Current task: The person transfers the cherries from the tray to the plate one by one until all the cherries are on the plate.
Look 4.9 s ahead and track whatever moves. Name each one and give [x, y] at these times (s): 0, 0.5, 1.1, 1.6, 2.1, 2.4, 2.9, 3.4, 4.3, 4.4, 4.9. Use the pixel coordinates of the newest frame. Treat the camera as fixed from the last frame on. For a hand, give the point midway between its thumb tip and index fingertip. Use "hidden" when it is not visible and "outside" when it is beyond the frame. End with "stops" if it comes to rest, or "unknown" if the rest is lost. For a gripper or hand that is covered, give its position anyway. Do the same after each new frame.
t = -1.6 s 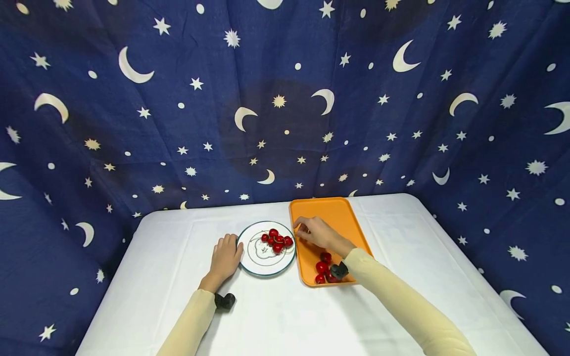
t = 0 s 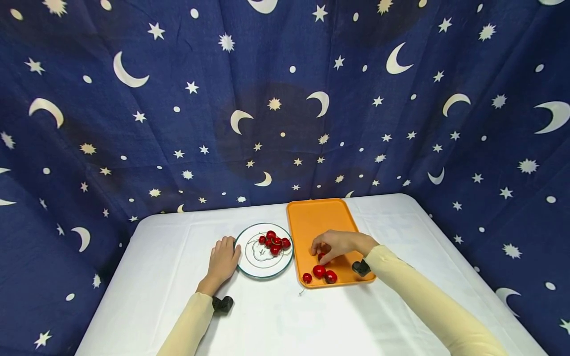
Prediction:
red cherry: [323, 252] [320, 246] [312, 236] [302, 228] [291, 226] [287, 230] [285, 234] stops
right hand: [325, 261] [322, 254] [317, 241] [307, 231] [295, 229] [292, 233] [289, 237] [291, 235] [308, 261] [309, 266] [313, 276]

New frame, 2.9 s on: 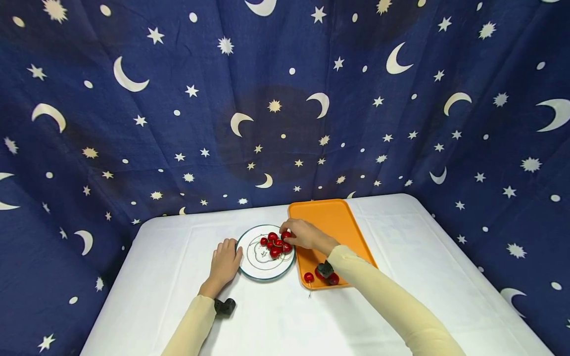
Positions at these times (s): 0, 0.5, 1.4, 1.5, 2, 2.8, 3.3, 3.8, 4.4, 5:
small red cherry: [309, 278] [309, 278] [309, 278] [309, 278] [309, 278] [305, 273] [305, 273] [305, 267] [305, 259] [302, 240]
right hand: [291, 238] [292, 236] [310, 263] [311, 267] [315, 277] [310, 279] [309, 280] [309, 279] [309, 269] [310, 241]

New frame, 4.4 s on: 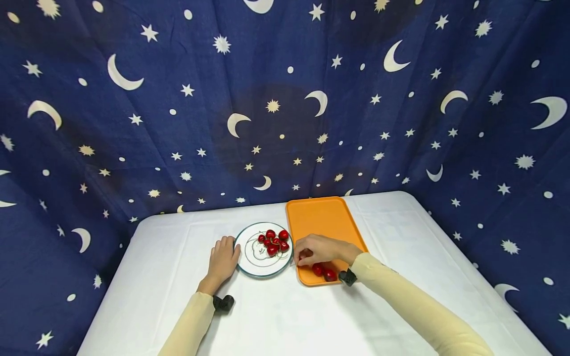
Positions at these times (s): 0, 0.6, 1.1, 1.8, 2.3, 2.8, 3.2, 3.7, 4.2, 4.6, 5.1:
small red cherry: [302, 257] [299, 238] [293, 238] [288, 241] stops
red cherry: [318, 269] [318, 269] [318, 269] [318, 269] [318, 269] [318, 269] [318, 269] [317, 270] [315, 262] [310, 254] [300, 245]
right hand: [306, 267] [307, 238] [304, 238] [301, 240] [305, 239] [316, 249] [319, 263] [322, 273] [322, 267] [316, 258] [305, 247]

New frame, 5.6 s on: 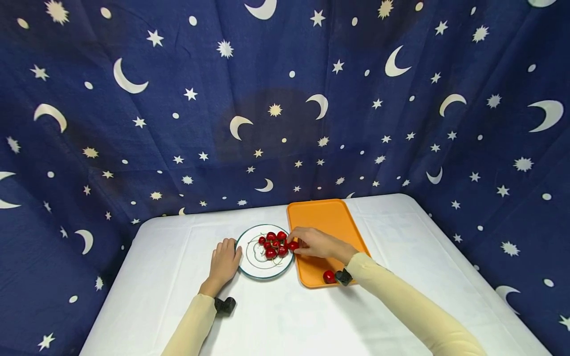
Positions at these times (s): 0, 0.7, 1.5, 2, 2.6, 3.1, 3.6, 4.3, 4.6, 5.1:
red cherry: [329, 277] [329, 277] [329, 277] [329, 277] [329, 277] [329, 274] [328, 270] [320, 258] [311, 251] [298, 248]
right hand: [300, 249] [296, 247] [305, 245] [320, 258] [327, 272] [332, 279] [334, 276] [326, 263] [317, 254] [305, 250]

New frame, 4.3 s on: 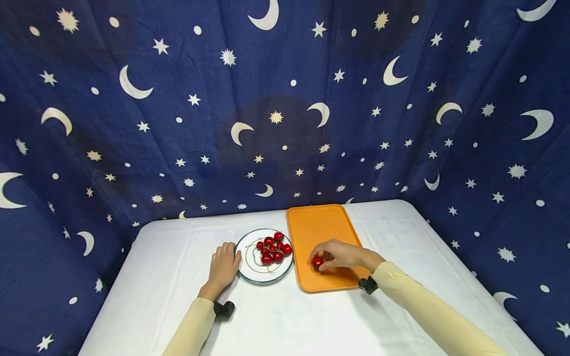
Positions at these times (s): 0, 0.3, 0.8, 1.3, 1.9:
red cherry: [318, 262] [309, 255] [296, 251] [289, 253] [288, 256]
right hand: [324, 267] [315, 258] [303, 254] [297, 257] [295, 260]

